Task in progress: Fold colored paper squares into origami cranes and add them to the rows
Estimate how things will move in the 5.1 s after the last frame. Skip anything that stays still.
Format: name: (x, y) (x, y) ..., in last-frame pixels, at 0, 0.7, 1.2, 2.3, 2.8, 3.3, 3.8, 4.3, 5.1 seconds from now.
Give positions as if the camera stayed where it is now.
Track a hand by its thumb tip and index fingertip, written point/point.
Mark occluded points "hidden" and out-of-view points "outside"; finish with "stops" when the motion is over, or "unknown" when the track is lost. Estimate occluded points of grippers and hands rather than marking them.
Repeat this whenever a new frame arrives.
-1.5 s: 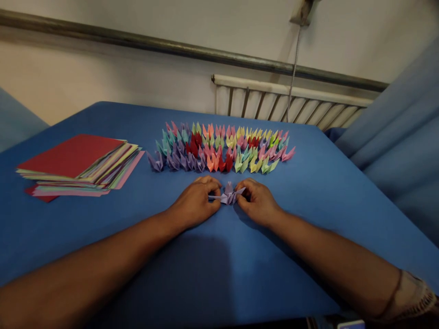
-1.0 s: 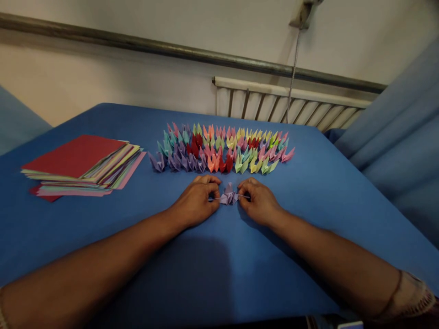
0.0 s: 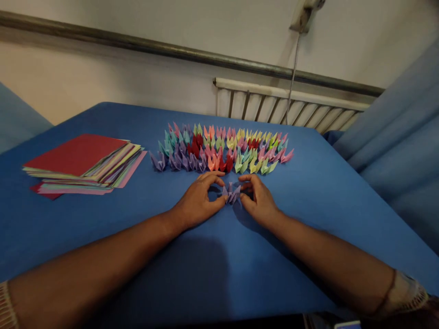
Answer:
purple origami crane: (232, 194) (229, 203) (227, 207) (226, 207) (226, 204) (226, 200) (286, 162) (280, 162) (281, 162)
left hand: (225, 196)/(225, 189) (228, 191)/(233, 188) (228, 193)/(224, 201) (229, 187)/(230, 197) (228, 182)/(229, 186) (227, 184)/(229, 184) (226, 184)/(225, 182) stops
right hand: (242, 195)/(240, 181) (234, 196)/(233, 198) (232, 199)/(234, 201) (231, 200)/(230, 202) (232, 199)/(233, 200) (232, 195)/(232, 198) (286, 163)/(286, 164) (281, 163)/(281, 164) (281, 164)/(279, 163)

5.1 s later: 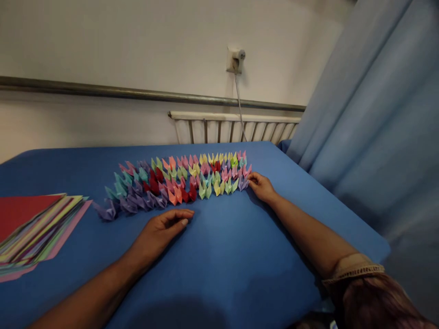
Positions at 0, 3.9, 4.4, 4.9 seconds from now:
red paper square: (15, 215) (15, 215) (1, 222) outside
left hand: (193, 219)/(193, 218) (47, 219)/(25, 235) unknown
right hand: (247, 182)/(247, 182) (201, 243)/(198, 244) stops

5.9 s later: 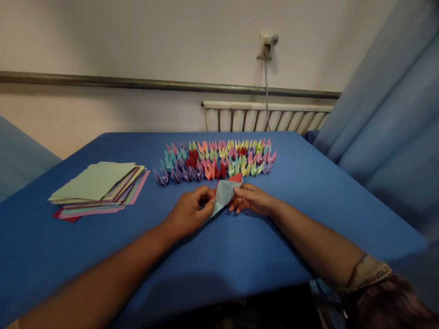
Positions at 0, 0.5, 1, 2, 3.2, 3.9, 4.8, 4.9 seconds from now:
red paper square: (232, 181) (221, 207) (220, 207) (222, 206) (217, 196) (218, 190) (216, 207) (217, 208)
light blue paper square: (223, 195) (231, 209) (230, 211) (231, 222) hidden (196, 191) (114, 179) (116, 179)
left hand: (217, 201)/(213, 205) (226, 214)/(223, 216) (230, 220)/(221, 219) (228, 214)/(225, 217) (208, 184)/(199, 190) (203, 178)/(194, 192) (96, 165)/(83, 174) (103, 162)/(94, 162)
right hand: (234, 189)/(227, 198) (231, 198)/(225, 204) (231, 201)/(223, 206) (233, 210)/(223, 208) (232, 206)/(225, 196) (235, 186)/(234, 191) (230, 195)/(234, 204) (231, 196)/(233, 205)

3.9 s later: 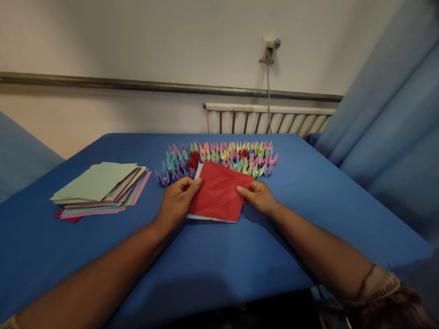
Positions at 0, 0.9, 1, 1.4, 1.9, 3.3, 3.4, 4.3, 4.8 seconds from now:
red paper square: (219, 192) (217, 209) (218, 211) (222, 196) (232, 219) (233, 201) (232, 201) (235, 210) (235, 205)
light blue paper square: (198, 193) (116, 179) (118, 179) (110, 181) stops
left hand: (204, 180)/(195, 194) (99, 165)/(86, 174) (106, 162)/(97, 162) (219, 199)/(216, 194) (217, 222)/(228, 223) (223, 208)/(224, 203) (225, 204)/(221, 189) (224, 208)/(222, 188) (226, 212)/(223, 218)
right hand: (236, 189)/(235, 193) (231, 198)/(235, 207) (233, 199)/(234, 207) (238, 194)/(233, 191) (245, 219)/(236, 216) (241, 207)/(248, 202) (242, 205)/(247, 203) (241, 210)/(243, 210) (242, 205)/(242, 209)

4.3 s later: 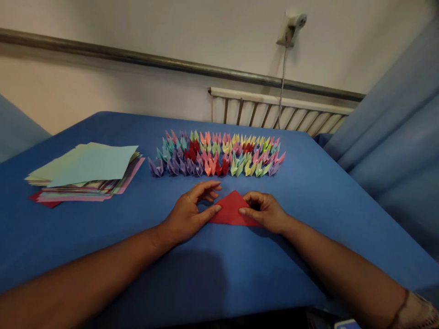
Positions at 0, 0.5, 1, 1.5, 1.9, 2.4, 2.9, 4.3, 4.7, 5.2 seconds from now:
red paper square: (233, 210) (234, 204) (234, 203) (233, 201) (226, 190) (223, 191) (222, 193) (220, 194) (222, 193) (226, 195)
left hand: (221, 207)/(220, 184) (223, 211)/(219, 217) (221, 205)/(220, 210) (221, 202)/(219, 207) (217, 191)/(214, 197) (212, 191)/(213, 191) (208, 194)/(213, 186) (205, 231)/(206, 202) (217, 222)/(215, 193) (220, 239)/(221, 204)
right hand: (239, 210)/(241, 210) (241, 206)/(241, 209) (241, 208)/(247, 216) (240, 204)/(252, 212) (228, 180)/(234, 187) (228, 184)/(234, 190) (226, 189)/(232, 186) (228, 213)/(221, 208) (227, 214)/(221, 208) (253, 213)/(253, 215)

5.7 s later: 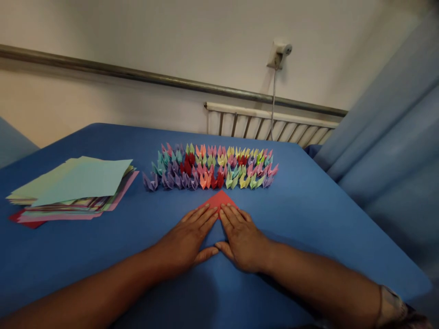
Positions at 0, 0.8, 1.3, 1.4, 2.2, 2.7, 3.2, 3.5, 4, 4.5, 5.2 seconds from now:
red paper square: (220, 202) (220, 204) (218, 208) (218, 208) (219, 207) (217, 210) (219, 231) (222, 232) (217, 215) (217, 214) (213, 214)
left hand: (218, 252)/(219, 216) (217, 258)/(219, 220) (199, 233)/(188, 225) (202, 229)/(193, 216) (215, 235)/(206, 202) (208, 219)/(211, 197) (195, 226)/(205, 225) (205, 239)/(222, 230) (206, 226)/(209, 225) (206, 225)/(206, 204) (209, 212)/(210, 208)
right hand: (215, 246)/(218, 213) (219, 241)/(216, 218) (241, 223)/(245, 223) (238, 217)/(238, 211) (226, 216)/(232, 199) (227, 224)/(225, 222) (233, 217)/(228, 203) (234, 220)/(221, 212) (234, 218)/(228, 212) (228, 217)/(234, 202) (227, 217)/(235, 216)

